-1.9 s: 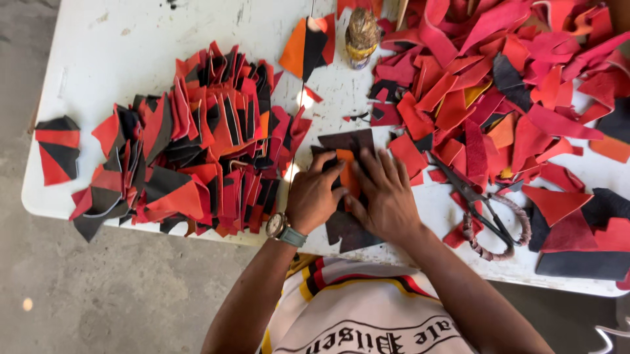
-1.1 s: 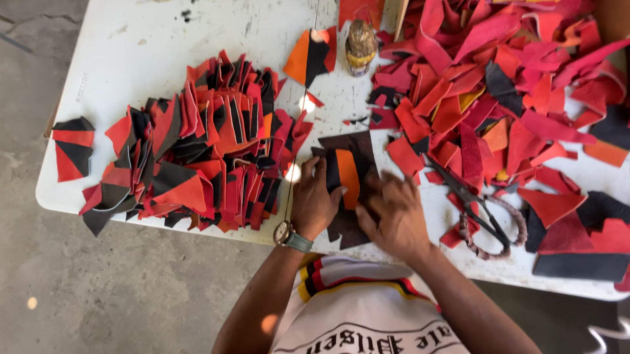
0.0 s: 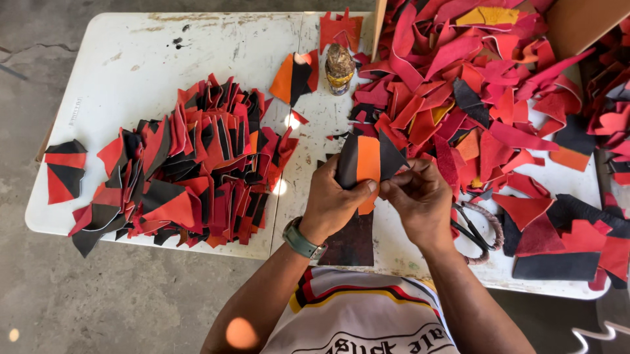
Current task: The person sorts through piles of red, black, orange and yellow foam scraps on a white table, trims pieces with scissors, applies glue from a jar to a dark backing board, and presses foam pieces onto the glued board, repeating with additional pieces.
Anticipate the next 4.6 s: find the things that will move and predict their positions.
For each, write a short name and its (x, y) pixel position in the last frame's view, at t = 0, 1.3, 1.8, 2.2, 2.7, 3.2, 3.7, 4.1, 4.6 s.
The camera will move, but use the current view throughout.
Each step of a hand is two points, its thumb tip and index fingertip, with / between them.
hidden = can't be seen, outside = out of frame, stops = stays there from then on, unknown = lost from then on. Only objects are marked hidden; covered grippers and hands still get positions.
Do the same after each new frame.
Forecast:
black foam patch with orange stripe: (368, 165) (351, 203) (346, 198) (350, 196) (344, 200) (347, 197) (350, 197) (351, 188) (345, 124)
scissors with wrapped handles: (472, 226) (472, 226) (472, 226) (472, 226) (472, 226) (466, 215) (506, 221) (424, 178) (410, 199)
left hand: (375, 183)/(366, 166) (337, 190)/(345, 179) (331, 180)/(336, 169) (333, 180)/(338, 169) (327, 173)/(327, 170) (333, 185)/(315, 159) (337, 198)/(315, 174) (342, 189)/(330, 156) (344, 144)/(335, 109)
right hand: (386, 185)/(401, 164) (372, 214)/(384, 189) (371, 251)/(390, 208) (374, 252)/(384, 220) (433, 237)/(438, 224) (483, 248)/(494, 224) (479, 246)/(492, 238) (393, 195)/(410, 186) (392, 204)/(394, 206)

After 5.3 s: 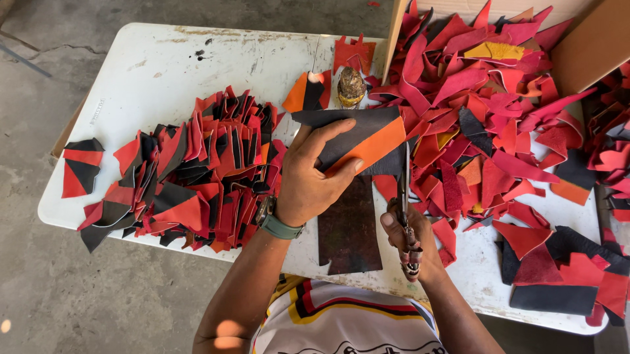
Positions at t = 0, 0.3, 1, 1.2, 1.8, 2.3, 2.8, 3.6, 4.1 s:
black foam patch with orange stripe: (360, 144) (358, 141) (364, 156) (368, 163) (371, 172) (361, 201) (340, 215) (345, 212) (347, 215)
scissors with wrapped handles: (407, 218) (404, 216) (403, 218) (406, 216) (409, 215) (442, 228) (459, 228) stops
left hand: (359, 160)/(350, 123) (357, 161)/(349, 123) (360, 173)/(356, 136) (367, 182)/(362, 144) (368, 189)/(366, 153) (353, 200)/(355, 180) (316, 196)/(311, 182) (321, 192)/(319, 182) (324, 195)/(320, 184)
right hand: (381, 215)/(391, 224) (381, 217)/(390, 225) (378, 223)/(385, 227) (382, 220)/(389, 223) (386, 219)/(388, 226) (427, 237)/(434, 246) outside/(461, 341) outside/(414, 323) (376, 282)/(376, 241)

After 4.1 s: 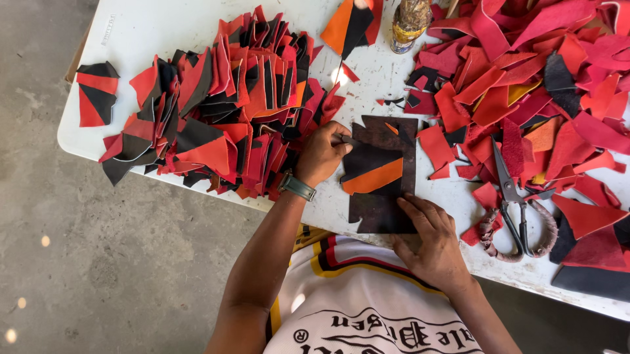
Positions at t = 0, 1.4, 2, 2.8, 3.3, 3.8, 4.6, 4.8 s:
black foam patch with orange stripe: (373, 170) (373, 162) (373, 163) (371, 184) (375, 159) (379, 174) stops
small rectangular red foam scrap: (435, 148) (423, 146) (419, 191) (410, 182) (412, 193) (473, 185) (481, 175) (481, 175)
long red foam strip: (450, 108) (450, 108) (450, 108) (450, 108) (450, 108) (440, 111) (440, 127) (445, 132)
left hand: (350, 147)/(348, 135) (383, 200)/(388, 179) (382, 203)/(386, 182) (368, 176)/(392, 180) (375, 205)/(388, 181) (428, 113)/(427, 83) (430, 99)/(431, 73) (439, 102)/(438, 81)
right hand: (397, 241)/(404, 201) (431, 165)/(443, 157) (425, 188)/(421, 175) (414, 173)/(422, 162) (423, 193)/(422, 179) (467, 198)/(489, 178) (447, 129)/(453, 114) (439, 154)/(459, 128)

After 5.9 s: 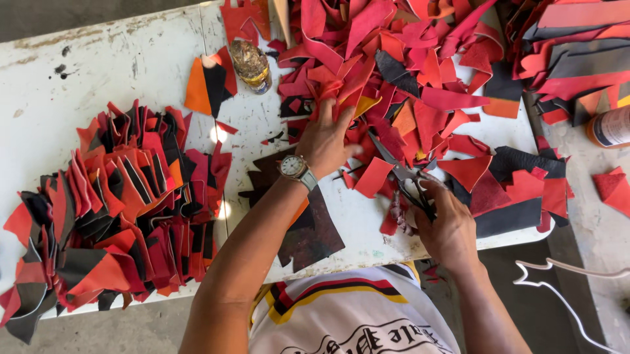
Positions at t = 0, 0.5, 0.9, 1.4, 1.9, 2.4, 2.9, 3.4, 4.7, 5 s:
scissors with wrapped handles: (408, 180) (446, 215) (441, 210) stops
large irregular red foam scrap: hidden hidden hidden (425, 105) (450, 144) (360, 193) (359, 194) (354, 197) (348, 218) (348, 218)
handful of red and yellow foam scraps: (346, 93) (334, 71) (354, 108) (342, 95) (344, 64) hidden hidden hidden hidden hidden
handful of red and orange foam scraps: hidden hidden hidden hidden hidden hidden (385, 90) (364, 31) (355, 55) (313, 1)
left hand: (352, 144)/(346, 114) (319, 80)/(320, 74) (349, 129)/(327, 81) (345, 131)/(351, 116) (342, 88)/(346, 85) (386, 155)/(372, 70) (364, 98)/(380, 59) (343, 54)/(355, 34) (347, 82)/(347, 75) (326, 43)/(335, 44)
right hand: (415, 209)/(426, 183) (439, 249)/(452, 228) (387, 170)/(396, 145) (433, 134)/(447, 99) (458, 174)/(464, 138) (380, 208)/(375, 187) (378, 215)/(376, 195) (373, 217)/(369, 198) outside outside

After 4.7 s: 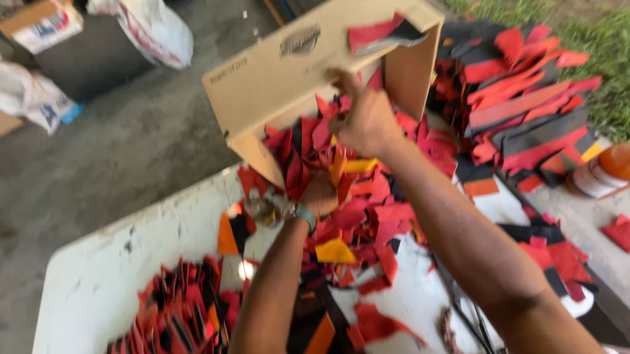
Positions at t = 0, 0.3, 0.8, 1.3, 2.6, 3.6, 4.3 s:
large irregular red foam scrap: (379, 325) (379, 325) (379, 325) (379, 314) (394, 282) (361, 275) (345, 268)
handful of red and orange foam scraps: (346, 172) (302, 150) (343, 134) (379, 186) stops
left hand: (350, 189)/(348, 184) (322, 168)/(330, 165) (361, 160)/(359, 144) (344, 209)/(354, 170) (355, 275)/(355, 267) (367, 266)/(356, 250) (324, 246)/(323, 239)
right hand: (341, 119)/(338, 69) (347, 101)/(340, 62) (382, 112)/(377, 91) (400, 328)/(397, 300) (426, 281)/(429, 278) (381, 249)/(373, 233) (384, 294)/(383, 259)

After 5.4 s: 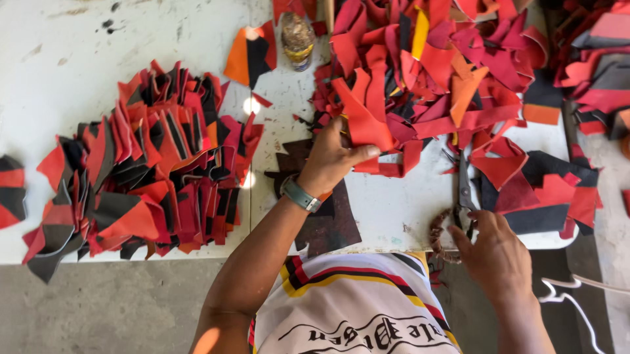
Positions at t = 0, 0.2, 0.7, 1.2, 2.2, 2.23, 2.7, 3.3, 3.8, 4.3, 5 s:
scissors with wrapped handles: (464, 205) (465, 204) (464, 203) (516, 232) (450, 196) (450, 196) (447, 192) (450, 197) (447, 202) (437, 205) (446, 174)
large irregular red foam scrap: (364, 120) (366, 113) (359, 104) (374, 101) (426, 132) (426, 132) (420, 127) (407, 116) (416, 151) (408, 162) (365, 151)
left hand: (376, 148)/(364, 127) (361, 129)/(352, 115) (355, 144)/(361, 104) (377, 136)/(383, 101) (425, 168)/(438, 127) (425, 166)/(439, 125) (420, 164)/(433, 120) (372, 143)/(407, 132) (386, 161)/(413, 161) (388, 162)/(415, 165) (350, 171)/(372, 128)
right hand: (448, 227)/(472, 214) (437, 232)/(472, 216) (433, 241)/(476, 227) (463, 240)/(480, 244) (407, 193)/(405, 206) (406, 193)/(405, 205) (405, 190)/(401, 205) (414, 209)/(421, 214) (411, 215)/(414, 218) (408, 213)/(418, 228) (448, 180)/(463, 169)

